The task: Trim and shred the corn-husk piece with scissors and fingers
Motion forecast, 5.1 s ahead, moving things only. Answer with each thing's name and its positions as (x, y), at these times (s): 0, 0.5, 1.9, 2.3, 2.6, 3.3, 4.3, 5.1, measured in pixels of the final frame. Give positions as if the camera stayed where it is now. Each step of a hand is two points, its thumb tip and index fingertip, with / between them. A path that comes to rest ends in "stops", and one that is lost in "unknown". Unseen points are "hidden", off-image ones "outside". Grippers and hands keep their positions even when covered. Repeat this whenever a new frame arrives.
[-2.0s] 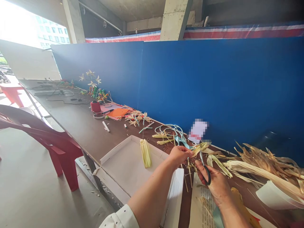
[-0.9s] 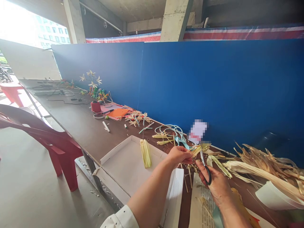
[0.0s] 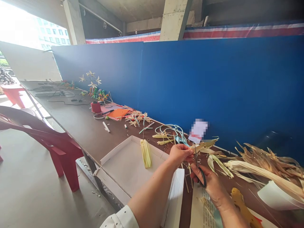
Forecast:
pale yellow corn-husk piece: (203, 145) (201, 143) (198, 141) (196, 141) (195, 140) (194, 141) (194, 144) (194, 147)

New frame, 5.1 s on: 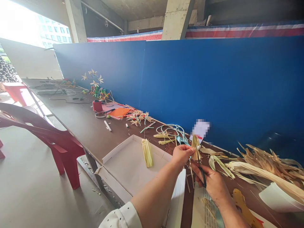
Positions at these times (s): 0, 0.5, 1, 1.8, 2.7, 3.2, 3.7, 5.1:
black-handled scissors: (201, 169) (202, 169) (201, 169) (202, 169) (204, 169) (222, 167) hidden (226, 167)
pale yellow corn-husk piece: (196, 147) (196, 148) (196, 149) (197, 149) (197, 150) (199, 152) (203, 155) (189, 148)
right hand: (192, 167)/(190, 164) (192, 168)/(190, 165) (191, 166)/(192, 171) (193, 164)/(196, 174) (194, 167)/(195, 169) (206, 160)/(210, 154) unknown

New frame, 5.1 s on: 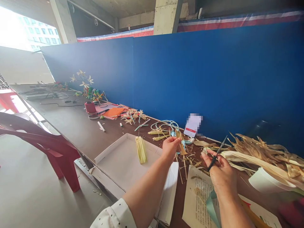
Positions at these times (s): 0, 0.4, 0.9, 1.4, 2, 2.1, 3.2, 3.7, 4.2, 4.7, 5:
black-handled scissors: (215, 157) (227, 160) (221, 158) (223, 158) (197, 160) (193, 161) (194, 160) stops
pale yellow corn-husk piece: (180, 142) (182, 143) (197, 149) (204, 152) (183, 135) (180, 133) (181, 134) (181, 132) (182, 133) (186, 136) (188, 138)
left hand: (184, 136)/(179, 142) (185, 138)/(182, 143) (197, 153)/(197, 147) (202, 161)/(196, 160) (187, 140)/(183, 142) (186, 139)/(183, 142) (188, 141)/(185, 144) (187, 140)/(185, 143) (188, 139)/(184, 143) (190, 142)/(186, 146) (191, 145)/(187, 147)
right hand: (203, 155)/(207, 150) (212, 151)/(219, 147) (206, 151)/(211, 146) (207, 152)/(214, 147) (192, 156)/(188, 155) (188, 156)/(184, 158) (187, 157)/(186, 163) (185, 160)/(184, 162) (185, 159)/(184, 161) (186, 158)/(185, 161) (187, 161)/(186, 163)

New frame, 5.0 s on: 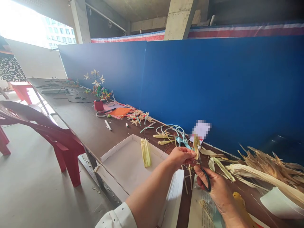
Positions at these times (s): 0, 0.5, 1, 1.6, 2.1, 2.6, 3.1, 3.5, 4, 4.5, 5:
left hand: (200, 153)/(194, 155) (199, 152)/(194, 154) (200, 154)/(194, 155) (199, 154)/(194, 155) (200, 154)/(194, 156) (198, 152)/(192, 154) (196, 151)/(190, 153) (197, 150)/(190, 153) (198, 153)/(192, 153) (194, 149)/(193, 154) (192, 152)/(196, 154)
right hand: (194, 170)/(193, 172) (194, 170)/(192, 169) (194, 169)/(194, 172) (194, 170)/(197, 176) (195, 170)/(198, 177) (194, 169)/(198, 177) (195, 168)/(196, 175) (195, 168)/(198, 175) (196, 170)/(199, 175) (195, 170)/(197, 172) (194, 169)/(195, 170)

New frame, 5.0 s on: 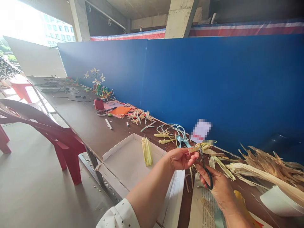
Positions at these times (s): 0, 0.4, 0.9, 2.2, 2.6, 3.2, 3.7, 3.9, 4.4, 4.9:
black-handled scissors: (205, 168) (205, 169) (205, 169) (201, 170) (201, 170) (202, 169) (201, 169) (201, 169) (202, 168) (197, 174)
pale yellow corn-husk piece: (202, 146) (201, 146) (201, 147) hidden (199, 143) (198, 141) (199, 140) (199, 142) (200, 142) (189, 144)
right hand: (195, 168)/(195, 169) (194, 169)/(192, 166) (195, 168)/(194, 165) (192, 167)/(190, 167) (192, 168)/(190, 164) (193, 169)/(191, 166) (192, 169)/(192, 165) (192, 168)/(192, 163) (193, 167)/(192, 163) (190, 171)/(188, 166)

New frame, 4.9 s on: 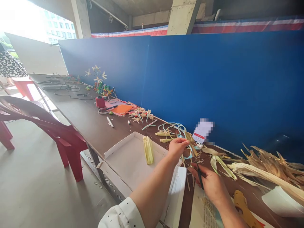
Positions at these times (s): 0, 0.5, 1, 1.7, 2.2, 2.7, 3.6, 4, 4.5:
pale yellow corn-husk piece: (191, 143) (191, 143) (192, 143) (195, 145) (196, 146) (197, 148) (199, 149) stops
left hand: (192, 139)/(189, 143) (192, 140)/(190, 142) (192, 141)/(191, 141) (195, 143)/(194, 144) (197, 145)/(193, 147) (197, 145)/(193, 148) (196, 148)/(194, 150) (197, 148)/(194, 149) (200, 147)/(195, 150)

